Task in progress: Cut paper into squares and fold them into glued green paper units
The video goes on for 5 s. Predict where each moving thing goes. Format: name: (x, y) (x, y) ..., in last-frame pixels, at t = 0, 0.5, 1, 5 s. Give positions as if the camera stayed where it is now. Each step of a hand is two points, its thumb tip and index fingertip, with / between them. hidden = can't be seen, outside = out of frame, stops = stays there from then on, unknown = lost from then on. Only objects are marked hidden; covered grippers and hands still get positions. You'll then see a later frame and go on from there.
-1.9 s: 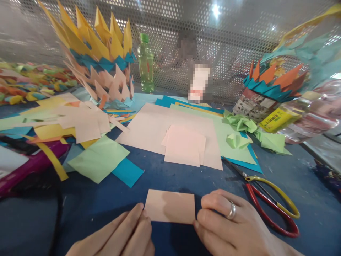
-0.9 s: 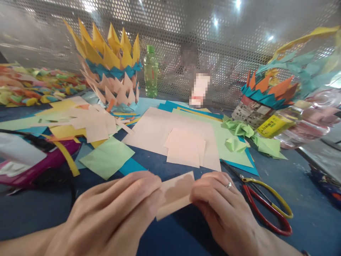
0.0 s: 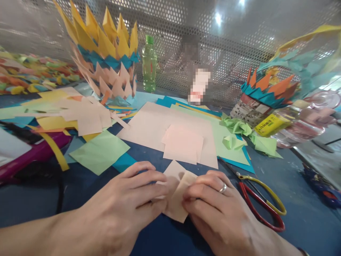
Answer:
left hand: (158, 209)/(173, 211) (159, 225)/(175, 223) (164, 205)/(167, 218) (162, 210)/(174, 209)
right hand: (191, 204)/(185, 211) (181, 197)/(188, 207) (184, 191)/(191, 207) (191, 206)/(178, 219)

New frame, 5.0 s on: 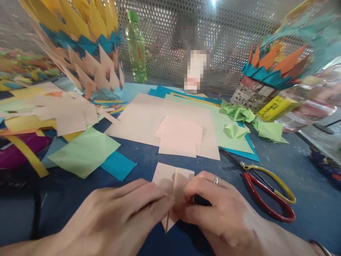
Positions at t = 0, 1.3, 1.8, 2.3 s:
left hand: (157, 214)/(172, 211) (156, 193)/(160, 212) (156, 194)/(160, 215) (156, 186)/(161, 184)
right hand: (190, 206)/(177, 220) (183, 236)/(174, 237) (184, 231)/(163, 224) (174, 225)/(170, 227)

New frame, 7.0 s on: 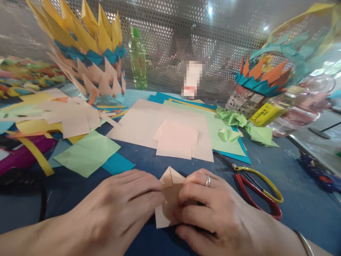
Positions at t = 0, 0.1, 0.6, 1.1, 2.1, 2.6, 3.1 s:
left hand: (150, 202)/(169, 214) (151, 203)/(169, 216) (160, 199)/(163, 219) (163, 198)/(165, 204) (164, 211)/(167, 215) (160, 211)/(160, 214) (161, 218)/(160, 215)
right hand: (179, 224)/(182, 227) (185, 221)/(183, 228) (192, 224)/(177, 236) (197, 223)/(177, 236) (195, 219)/(175, 230) (177, 223)/(171, 226) (174, 229)/(169, 230)

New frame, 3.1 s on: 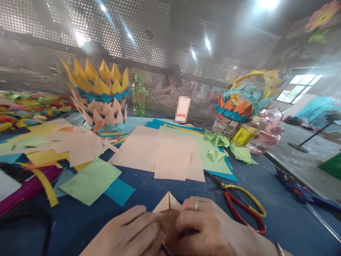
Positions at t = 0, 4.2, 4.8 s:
left hand: (163, 237)/(162, 238) (160, 231)/(170, 232) (160, 211)/(169, 199)
right hand: (175, 248)/(170, 253) (190, 213)/(181, 201) (190, 215)/(181, 203)

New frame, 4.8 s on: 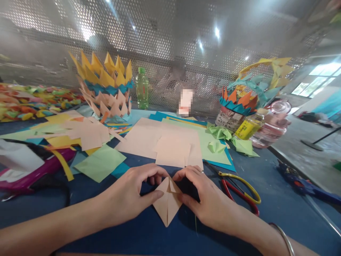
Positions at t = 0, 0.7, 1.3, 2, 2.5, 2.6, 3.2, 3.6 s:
small pale pink folded paper: (168, 201) (169, 200) (169, 190) (171, 180) (171, 185) (171, 185) (169, 189) (168, 187)
left hand: (158, 190)/(167, 182) (161, 183)/(167, 190) (158, 194)/(162, 203) (156, 195)/(172, 195) (157, 198)/(164, 202) (158, 197)/(164, 202) (158, 199)/(166, 201) (157, 199)/(161, 205)
right hand: (186, 196)/(177, 185) (184, 190)/(179, 194) (179, 199)/(173, 201) (180, 195)/(169, 196) (184, 200)/(171, 201) (187, 202)/(171, 203) (176, 203)/(173, 204) (178, 190)/(182, 203)

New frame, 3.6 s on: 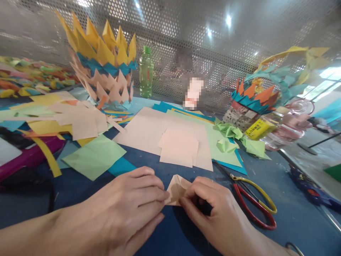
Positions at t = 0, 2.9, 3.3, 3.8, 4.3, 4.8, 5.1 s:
left hand: (165, 209)/(170, 216) (170, 203)/(168, 216) (153, 184)/(184, 181) (164, 188)/(172, 196) (167, 202)/(178, 207) (159, 202)/(181, 199) (154, 195)/(170, 188)
right hand: (187, 194)/(191, 210) (183, 191)/(188, 182) (187, 191)/(189, 194) (195, 193)/(192, 179) (187, 201)/(185, 210) (184, 204)/(186, 206) (185, 202)/(188, 210)

